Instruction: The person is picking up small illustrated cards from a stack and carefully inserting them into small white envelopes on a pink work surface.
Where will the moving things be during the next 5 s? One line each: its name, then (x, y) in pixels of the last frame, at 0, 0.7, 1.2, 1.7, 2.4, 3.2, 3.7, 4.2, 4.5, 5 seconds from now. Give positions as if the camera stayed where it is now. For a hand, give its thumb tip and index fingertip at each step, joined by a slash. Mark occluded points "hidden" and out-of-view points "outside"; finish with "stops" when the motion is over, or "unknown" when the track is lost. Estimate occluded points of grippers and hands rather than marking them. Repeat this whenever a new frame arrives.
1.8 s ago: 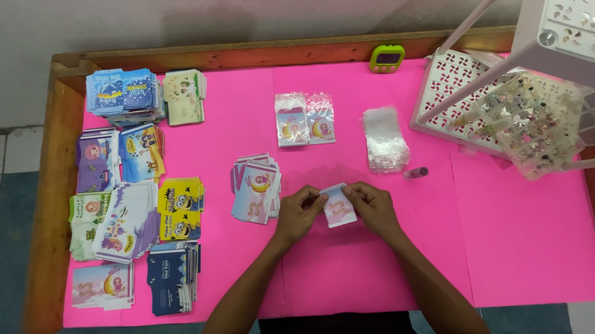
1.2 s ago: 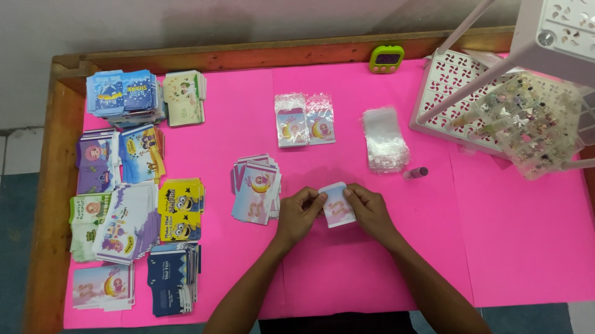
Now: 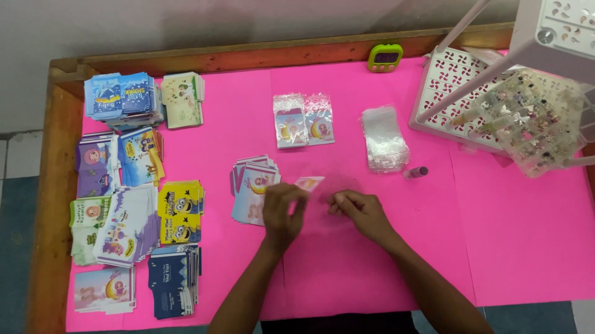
folded pastel envelope with girl and moon print: (308, 185) (327, 212) (331, 214) (330, 222) (322, 201) (338, 186) (331, 182) (337, 211) (339, 213) (339, 223)
left hand: (306, 191)/(306, 191) (323, 194)/(321, 191) (327, 198)/(324, 197) (327, 198)/(327, 200) (313, 186)/(308, 184) (328, 197)/(325, 197) (322, 195)/(320, 197) (320, 198)/(325, 201) (322, 196)/(323, 197) (333, 205)/(332, 203)
right hand: (339, 198)/(329, 204) (333, 203)/(328, 202) (335, 204)/(332, 204) (335, 204)/(335, 210) (335, 203)/(336, 202) (335, 200)/(343, 184) (356, 190)/(365, 171) (341, 197)/(337, 193) (341, 199)/(338, 198) (337, 209)/(336, 211)

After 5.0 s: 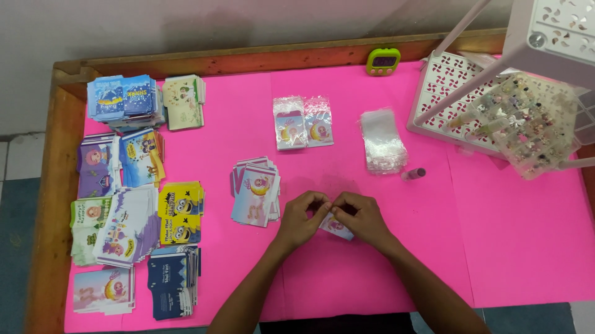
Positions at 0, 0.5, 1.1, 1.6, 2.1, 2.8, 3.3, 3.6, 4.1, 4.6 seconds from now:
folded pastel envelope with girl and moon print: (337, 224) (332, 217) (312, 196) (344, 190) (322, 186) (322, 186) (322, 186) (324, 187) (325, 186) (329, 192)
left hand: (331, 205)/(330, 204) (319, 196)/(321, 201) (296, 182)/(296, 186) (331, 204)/(328, 196) (326, 192)/(321, 200) (325, 193)/(321, 194) (327, 193)/(322, 197) (329, 194)/(324, 200) (313, 183)/(314, 191) (322, 193)/(312, 175)
right hand: (335, 210)/(333, 212) (336, 207)/(334, 212) (349, 197)/(348, 202) (345, 189)/(349, 177) (336, 199)/(337, 195) (335, 202)/(336, 195) (335, 200)/(335, 196) (334, 200)/(335, 198) (335, 199)/(336, 198) (357, 175)/(370, 159)

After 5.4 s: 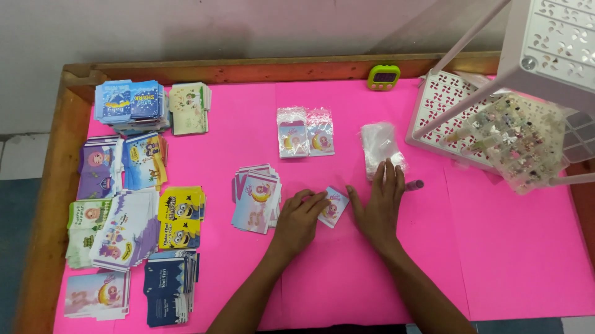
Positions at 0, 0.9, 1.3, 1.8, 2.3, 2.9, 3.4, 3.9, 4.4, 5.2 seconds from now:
folded pastel envelope with girl and moon print: (332, 206) (324, 206) (333, 217) (341, 201) (345, 195) (329, 212) (328, 208) (320, 200) (323, 196) (326, 194)
clear plastic sleeve: (380, 148) (275, 187) (300, 194) (297, 191) (299, 194) (312, 196) (318, 199) (323, 201) (328, 199) (331, 197)
left hand: (318, 209)/(329, 201) (293, 195)/(290, 174) (296, 195)/(287, 175) (293, 189)/(290, 179) (300, 190)/(298, 181) (316, 202)/(313, 185) (316, 204)/(312, 184) (320, 202)/(309, 185) (319, 202)/(316, 197) (317, 200)/(313, 195)
right hand: (347, 186)/(380, 163) (323, 213)/(322, 192) (321, 227)/(326, 202) (345, 194)/(345, 189) (353, 192)/(357, 181) (335, 206)/(337, 196) (336, 205)/(340, 187) (335, 208)/(336, 197) (340, 207)/(343, 192) (340, 205)/(346, 190)

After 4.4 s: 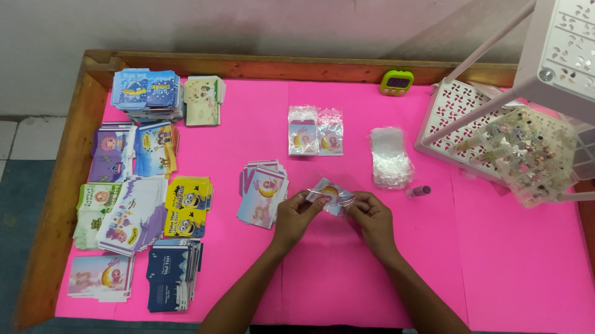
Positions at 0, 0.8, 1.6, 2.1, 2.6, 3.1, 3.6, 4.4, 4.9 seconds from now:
folded pastel envelope with girl and moon print: (330, 197) (333, 194) (336, 194) (334, 195) (333, 203) (332, 189) (336, 188) (337, 187) (360, 218)
clear plastic sleeve: (335, 199) (338, 198) (341, 198) (340, 198) (338, 205) (333, 184) (336, 182) (336, 182) (363, 213)
left hand: (326, 202)/(323, 197) (324, 200)/(320, 195) (324, 202)/(319, 195) (317, 196)/(316, 189) (320, 200)/(316, 194) (333, 207)/(323, 196) (329, 206)/(325, 201) (329, 206)/(327, 204) (341, 229)/(342, 228)
right hand: (347, 208)/(350, 194) (346, 206)/(353, 192) (344, 208)/(354, 193) (342, 209)/(352, 192) (342, 212)/(352, 190) (336, 212)/(338, 206) (348, 204)/(348, 200) (361, 196)/(361, 184) (357, 198)/(361, 194)

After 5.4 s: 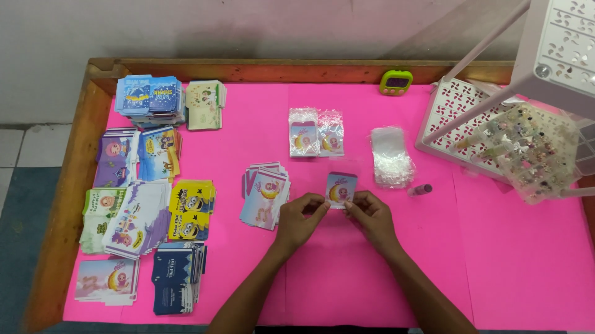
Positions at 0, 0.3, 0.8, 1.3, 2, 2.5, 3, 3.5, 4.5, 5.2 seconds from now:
folded pastel envelope with girl and moon print: (340, 189) (337, 192) (356, 171) (338, 138) (331, 139) stops
clear plastic sleeve: (341, 184) (338, 186) (358, 165) (339, 132) (330, 133) stops
unfolded pastel envelope blank with white back: (263, 199) (263, 199) (263, 199) (263, 199) (263, 199) (263, 199) (260, 199) (301, 212) (328, 204) (331, 202)
small purple glue stick: (420, 189) (420, 189) (420, 189) (420, 189) (420, 189) (420, 189) (420, 189) (420, 189) (420, 189) (371, 224)
left hand: (327, 205)/(326, 202) (322, 200)/(324, 198) (332, 208)/(334, 202) (344, 229)/(349, 224) (343, 229)/(348, 224) (308, 198)/(309, 193) (274, 187)/(272, 187) (290, 190)/(294, 190) (328, 219)/(343, 198) (332, 214)/(339, 200)
right hand: (348, 206)/(348, 200) (350, 203)/(346, 197) (362, 191)/(369, 184) (345, 156)/(356, 148) (343, 157)/(350, 146) (341, 201)/(343, 194) (339, 209)/(339, 202) (350, 203)/(342, 198) (403, 194)/(448, 187) (363, 227)/(370, 215)

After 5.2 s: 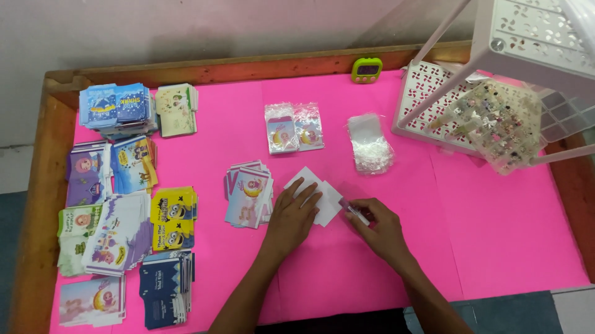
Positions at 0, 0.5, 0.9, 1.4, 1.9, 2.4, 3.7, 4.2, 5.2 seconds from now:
small purple glue stick: (354, 212) (335, 235) (335, 231) (334, 235) (334, 194) (335, 192) (341, 199) (337, 195) (342, 229)
right hand: (347, 217)/(353, 204) (331, 238)/(333, 229) (332, 237)/(333, 225) (331, 240)/(330, 231) (327, 197)/(333, 188) (330, 196)/(334, 187) (336, 203)/(340, 192) (330, 200)/(336, 189) (339, 231)/(339, 222)

